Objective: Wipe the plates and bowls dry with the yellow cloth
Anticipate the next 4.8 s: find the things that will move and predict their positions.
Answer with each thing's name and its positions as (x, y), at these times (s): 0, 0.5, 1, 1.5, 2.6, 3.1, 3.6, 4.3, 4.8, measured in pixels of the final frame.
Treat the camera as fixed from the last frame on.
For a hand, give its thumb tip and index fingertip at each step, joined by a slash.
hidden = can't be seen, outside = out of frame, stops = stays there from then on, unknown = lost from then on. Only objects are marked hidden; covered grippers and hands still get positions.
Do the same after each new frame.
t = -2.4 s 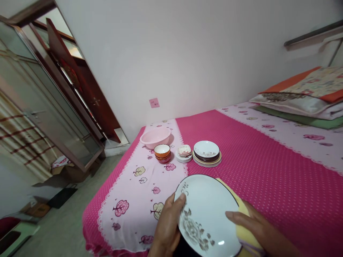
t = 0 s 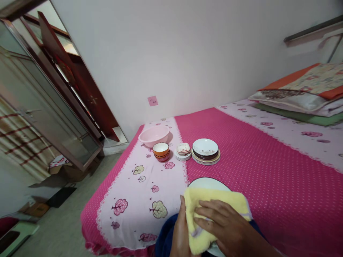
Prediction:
white floral plate: (210, 211) (210, 220) (201, 207) (197, 202) (205, 205) (205, 214) (219, 222) (211, 218) (208, 218)
yellow cloth: (213, 211) (225, 193) (234, 196) (241, 201) (212, 219) (245, 212) (261, 190) (255, 196) (248, 201)
left hand: (186, 194)/(202, 196) (185, 196)/(206, 192) (179, 194)/(194, 187) (174, 193)/(186, 185) (184, 194)/(208, 196) (183, 197)/(198, 191) (194, 202)/(209, 201) (188, 199)/(201, 196) (186, 199)/(199, 197)
right hand: (213, 231)/(194, 222) (222, 205)/(201, 194) (230, 209)/(212, 202) (250, 188)/(241, 183) (208, 244)/(199, 242) (244, 224)/(235, 230) (267, 181)/(266, 177) (263, 190)/(256, 182) (252, 195)/(246, 188)

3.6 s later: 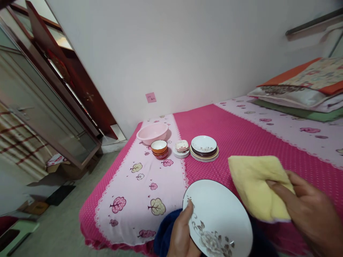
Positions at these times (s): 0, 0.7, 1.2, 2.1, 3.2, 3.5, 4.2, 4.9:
white floral plate: (218, 220) (209, 216) (207, 216) (217, 225) (198, 205) (201, 220) (192, 204) (197, 213)
yellow cloth: (260, 188) (254, 194) (247, 199) (227, 189) (229, 243) (240, 247) (233, 235) (208, 208)
left hand: (192, 200)/(207, 199) (186, 197)/(199, 194) (185, 197)/(197, 195) (190, 200)/(209, 199) (177, 191)/(179, 187) (179, 193)/(184, 191) (172, 193)/(174, 190) (181, 198)/(182, 191)
right hand: (267, 179)/(266, 174) (262, 188)/(256, 180) (251, 193)/(245, 185) (213, 180)/(208, 180) (208, 199)/(204, 200) (211, 203)/(204, 204) (226, 224)/(210, 213) (204, 210)/(195, 194)

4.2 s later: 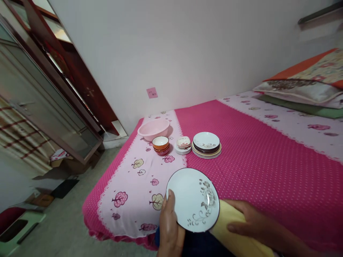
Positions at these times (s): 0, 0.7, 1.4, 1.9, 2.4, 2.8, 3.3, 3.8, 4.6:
white floral plate: (192, 200) (198, 209) (202, 209) (199, 211) (204, 215) (208, 220) (220, 233) (203, 218) (196, 215)
yellow cloth: (235, 232) (210, 205) hidden hidden (246, 210) (244, 216) (227, 196) (234, 254) outside
left hand: (173, 190)/(175, 186) (182, 194)/(183, 187) (182, 193)/(186, 188) (177, 191)/(181, 187) (178, 191)/(184, 187) (182, 190)/(189, 188) (193, 198)/(204, 197) (179, 188)/(184, 187) (175, 186)/(181, 183)
right hand: (228, 222)/(211, 209) (205, 207)/(196, 191) unknown

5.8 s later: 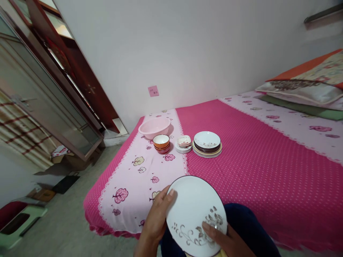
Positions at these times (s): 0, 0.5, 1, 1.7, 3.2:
white floral plate: (196, 216) (198, 210) (195, 207) (191, 203) (206, 214)
yellow cloth: (221, 254) (204, 253) (202, 252) (219, 242) (235, 191)
left hand: (173, 189)/(177, 185) (176, 192)/(180, 191) (174, 190)/(176, 188) (170, 185)/(172, 185) (184, 192)/(186, 192)
right hand: (205, 220)/(196, 207) (202, 218)/(196, 204) (203, 233)/(188, 202) (216, 235)/(201, 213) (236, 185)/(224, 182)

